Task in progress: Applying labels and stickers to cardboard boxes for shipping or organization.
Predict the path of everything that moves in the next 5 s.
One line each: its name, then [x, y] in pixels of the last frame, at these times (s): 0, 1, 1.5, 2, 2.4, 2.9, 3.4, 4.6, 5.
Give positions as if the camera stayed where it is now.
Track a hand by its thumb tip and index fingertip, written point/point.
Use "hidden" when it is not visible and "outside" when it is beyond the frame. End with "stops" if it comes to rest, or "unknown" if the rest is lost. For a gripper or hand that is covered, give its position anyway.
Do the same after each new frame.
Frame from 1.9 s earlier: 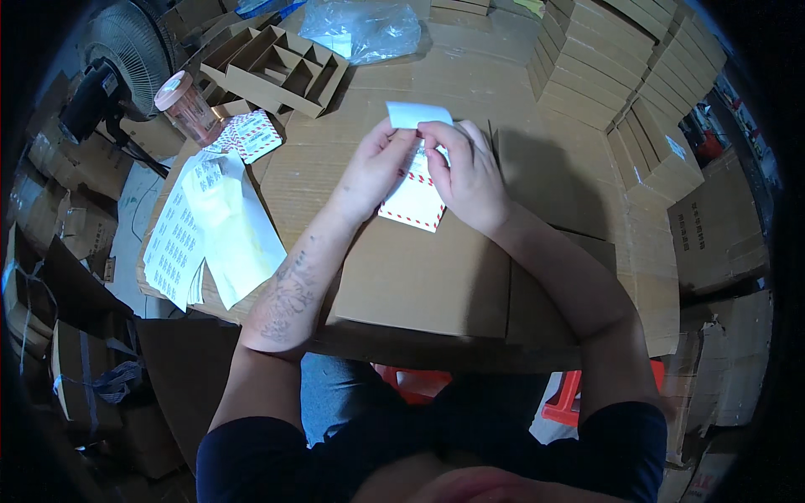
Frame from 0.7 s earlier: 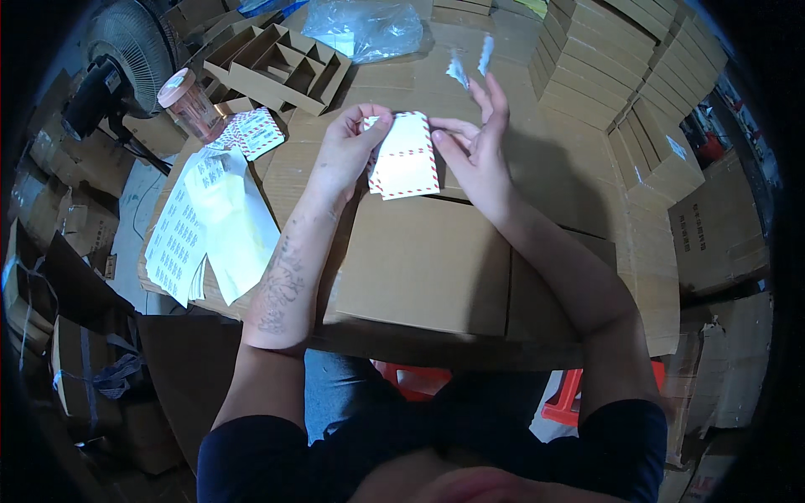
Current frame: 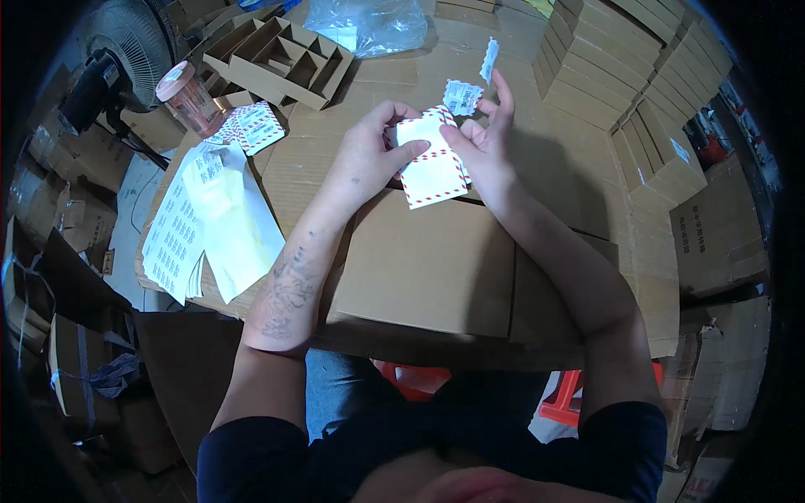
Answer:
red-striped Christmas label: [489, 59] [466, 63] [469, 64] [457, 61] [458, 66] [453, 63] [454, 64] [406, 134] [377, 161]
red-striped Christmas label: [462, 97] [446, 91] [447, 94] [444, 91] [451, 93] [447, 92] [450, 92] [402, 99] [429, 170]
red-striped Christmas label: [426, 133] [415, 144] [417, 145] [412, 144] [420, 145] [417, 144] [420, 143] hidden hidden
red-striped Christmas label: [436, 181] [434, 179] [436, 178] [428, 177] [433, 177] [430, 176] [431, 175] [410, 186] hidden
white label backing sheet: [431, 158] [425, 161] [427, 161] [421, 161] [427, 161] [424, 160] [425, 159] [406, 178] [416, 174]
left hand: [427, 145]/[418, 126] [416, 375]/[424, 376] [422, 378]/[431, 377] [417, 409]/[448, 407] unknown
right hand: [445, 130]/[492, 75] [435, 131]/[475, 76] [437, 131]/[476, 78] [430, 132]/[465, 78] [438, 134]/[466, 80] [435, 132]/[462, 77] [441, 130]/[469, 79] [413, 173]/[407, 154] [406, 193]/[389, 194]

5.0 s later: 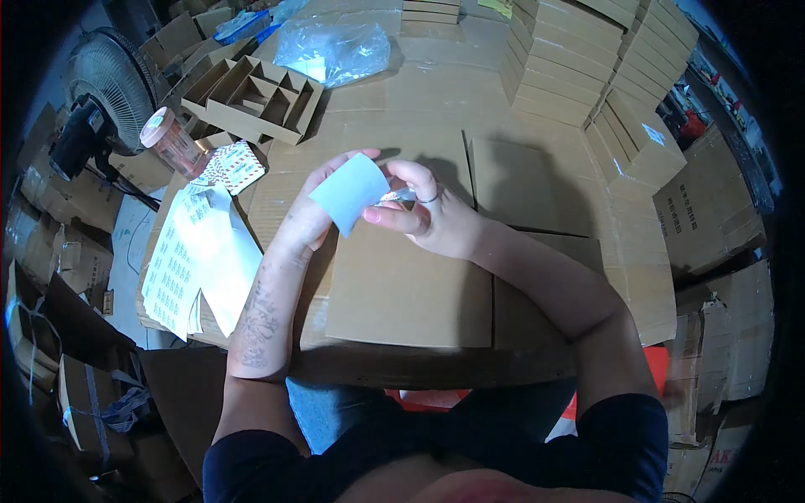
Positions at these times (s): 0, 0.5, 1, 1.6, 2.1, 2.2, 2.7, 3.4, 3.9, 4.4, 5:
red-striped Christmas label: [348, 192] [347, 188] [342, 218] [333, 225] [362, 183] [367, 176] [373, 162] [375, 137] [351, 159] [353, 154] [364, 148]
red-striped Christmas label: [398, 195] [389, 203] [381, 211] [393, 174] [404, 144] [395, 135] [388, 129] [385, 129] [383, 129] [379, 126] [378, 123]
red-striped Christmas label: hidden hidden [386, 173] [374, 163] hidden hidden hidden [372, 189] hidden hidden [366, 188]
white label backing sheet: [387, 200] [384, 200] [384, 188] [372, 172] [349, 149] [378, 210] [385, 209] [375, 208] stops
left hand: [362, 169]/[376, 152] [362, 172]/[370, 148] [368, 176]/[379, 158] [351, 161]/[361, 150] [346, 156]/[346, 142] [365, 170]/[363, 146] [381, 193]/[379, 172] [379, 185]/[379, 171] [371, 187]/[372, 173] [363, 179]/[365, 167] [379, 184]/[378, 174]
right hand: [380, 218]/[361, 223] [378, 210]/[361, 215] [369, 229]/[369, 224] [379, 226]/[357, 259] [385, 203]/[372, 219] [390, 195]/[376, 212] [379, 203]/[373, 200] [385, 188]/[376, 169] [384, 197]/[367, 187] [387, 191]/[357, 184] [382, 193]/[364, 176]

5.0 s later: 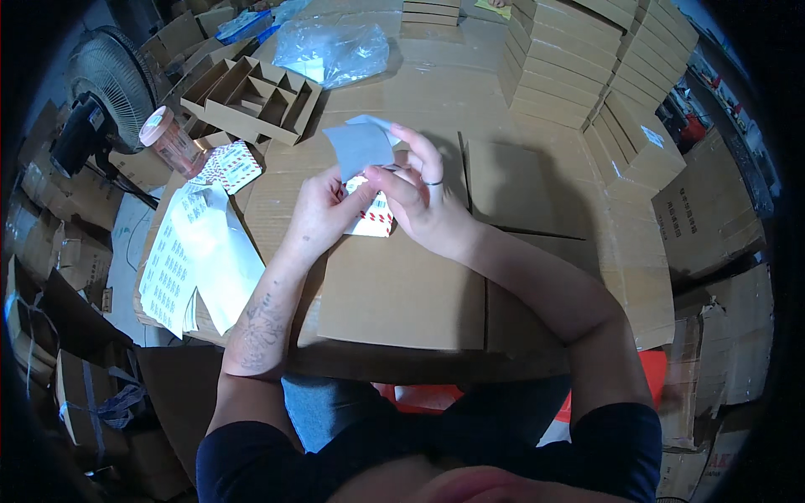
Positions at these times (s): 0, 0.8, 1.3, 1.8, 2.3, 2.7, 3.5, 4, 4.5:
red-striped Christmas label: [358, 148] [330, 174] [337, 154] [350, 138] [371, 109] [386, 106] [396, 107] [398, 109] [456, 33]
red-striped Christmas label: [372, 123] [353, 136] [361, 124] [373, 113] [395, 92] [405, 75] [372, 88] [382, 77] [487, 21]
red-striped Christmas label: [361, 189] hidden hidden hidden [373, 199] [378, 191] [376, 189] [377, 186] [404, 146]
red-striped Christmas label: [370, 221] hidden hidden [372, 223] [380, 231] [390, 229] [391, 228] [392, 218] hidden
white label backing sheet: [369, 209] [363, 215] [366, 225] [369, 212] [377, 216] [386, 210] [386, 209] [384, 204] [415, 190]
left hand: [374, 185]/[373, 175] [363, 181]/[366, 164] [370, 182]/[367, 169] [370, 181]/[369, 174] [379, 188]/[389, 181] [378, 181]/[387, 166] [378, 181]/[385, 163] [378, 181]/[385, 169] [390, 197]/[389, 184]
right hand: [376, 194]/[357, 176] [378, 213]/[340, 203] [375, 208]/[343, 182] [380, 194]/[350, 164] [391, 186]/[358, 149] [395, 175]/[361, 147] [375, 159]/[402, 97] [384, 183]/[398, 97] [433, 123]/[462, 51]

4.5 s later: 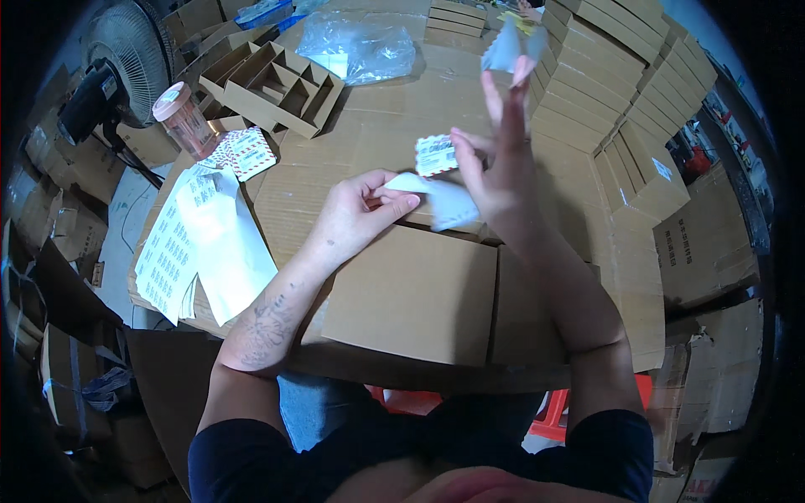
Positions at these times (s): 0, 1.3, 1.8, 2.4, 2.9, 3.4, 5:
red-striped Christmas label: [503, 50] [393, 74] [388, 85] [392, 87] [392, 89] [388, 90] [401, 86]
red-striped Christmas label: [535, 44] [381, 134] [379, 135] [384, 138] [389, 138] [387, 139] [413, 162]
red-striped Christmas label: [436, 155] [375, 186] [371, 188] [374, 191] [376, 192] [374, 193] [370, 189]
white label backing sheet: [434, 199] [334, 120] [336, 120] [338, 122] [338, 122] [349, 130] [390, 173]
left hand: [409, 202]/[407, 189] [326, 136]/[329, 141] [326, 138]/[327, 143] [331, 136]/[327, 148] [331, 136]/[326, 147] [332, 140]/[329, 141] [366, 163]/[379, 158]
right hand: [463, 135]/[512, 71] [378, 173]/[396, 86] [373, 166]/[391, 70] [379, 171]/[395, 83] [383, 176]/[390, 97] [379, 181]/[380, 103] [441, 138]/[403, 50]

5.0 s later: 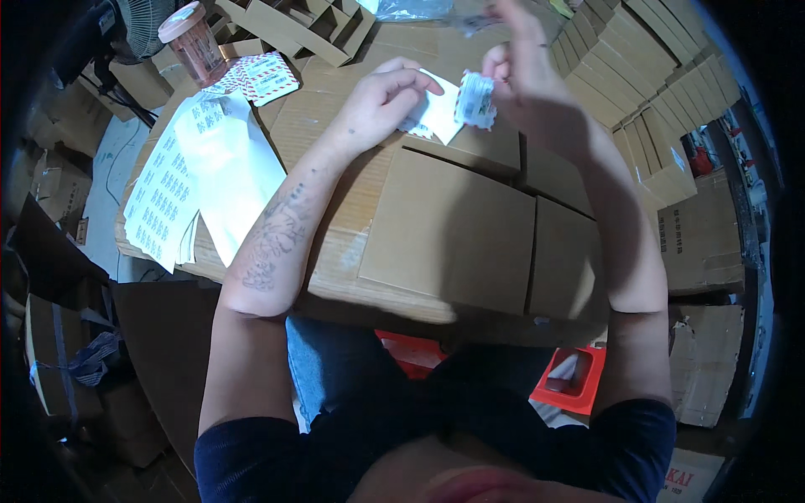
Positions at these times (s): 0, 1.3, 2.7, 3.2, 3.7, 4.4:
red-striped Christmas label: [475, 23] [419, 51] [416, 113] [400, 128] [398, 127] [419, 114]
red-striped Christmas label: [475, 99] [454, 98] [391, 198] [383, 204] [383, 200] [383, 187]
left hand: [413, 94]/[428, 92] [450, 113]/[437, 88] [415, 80]/[408, 87] [424, 90]/[416, 93] [428, 95]/[413, 99] [422, 100]/[417, 94]
right hand: [505, 82]/outside [460, 99]/[434, 19] [418, 249]/[430, 131] [413, 250]/[414, 137] [412, 252]/[410, 139] [415, 233]/[440, 112]

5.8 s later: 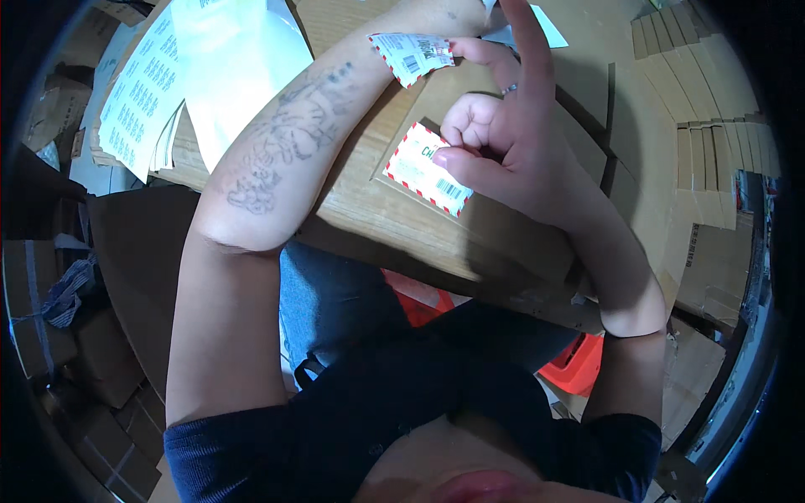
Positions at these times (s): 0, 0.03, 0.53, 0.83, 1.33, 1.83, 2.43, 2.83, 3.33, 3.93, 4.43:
red-striped Christmas label: [488, 6] [484, 7] [486, 8] hidden hidden hidden hidden hidden [489, 21] [608, 48] [640, 62]
red-striped Christmas label: [413, 57] [410, 57] [414, 55] [417, 58] [414, 61] [410, 62] [489, 33] [497, 17] [389, 190] [578, 89] [613, 138]
red-striped Christmas label: [429, 170] [428, 170] [430, 168] [434, 164] [431, 167] [428, 169] [434, 171] [440, 198] stops
white label backing sheet: [546, 28] [545, 28] [546, 29] [547, 29] [547, 29] [540, 30] [557, 38] [525, 35] [547, 35] [511, 28] [499, 23]
left hand: [516, 17]/[507, 8] [512, 15]/[503, 7] [521, 16]/[502, 11] [512, 17]/[495, 11] [516, 21]/[500, 12] [523, 13]/[509, 12] [517, 20]/[493, 15] [514, 20]/[501, 14] [539, 16]/[514, 22] [508, 20]/[505, 17] [493, 11]/[496, 12]
right hand: [452, 147]/[503, 4] [448, 149]/[494, 5] [466, 126]/[508, 7] [454, 144]/outside [452, 148]/outside [440, 159]/[458, 13] [437, 130]/[637, 30] [449, 125]/[628, 16] [505, 175]/[548, 7] [596, 57]/outside [616, 132]/[637, 76]

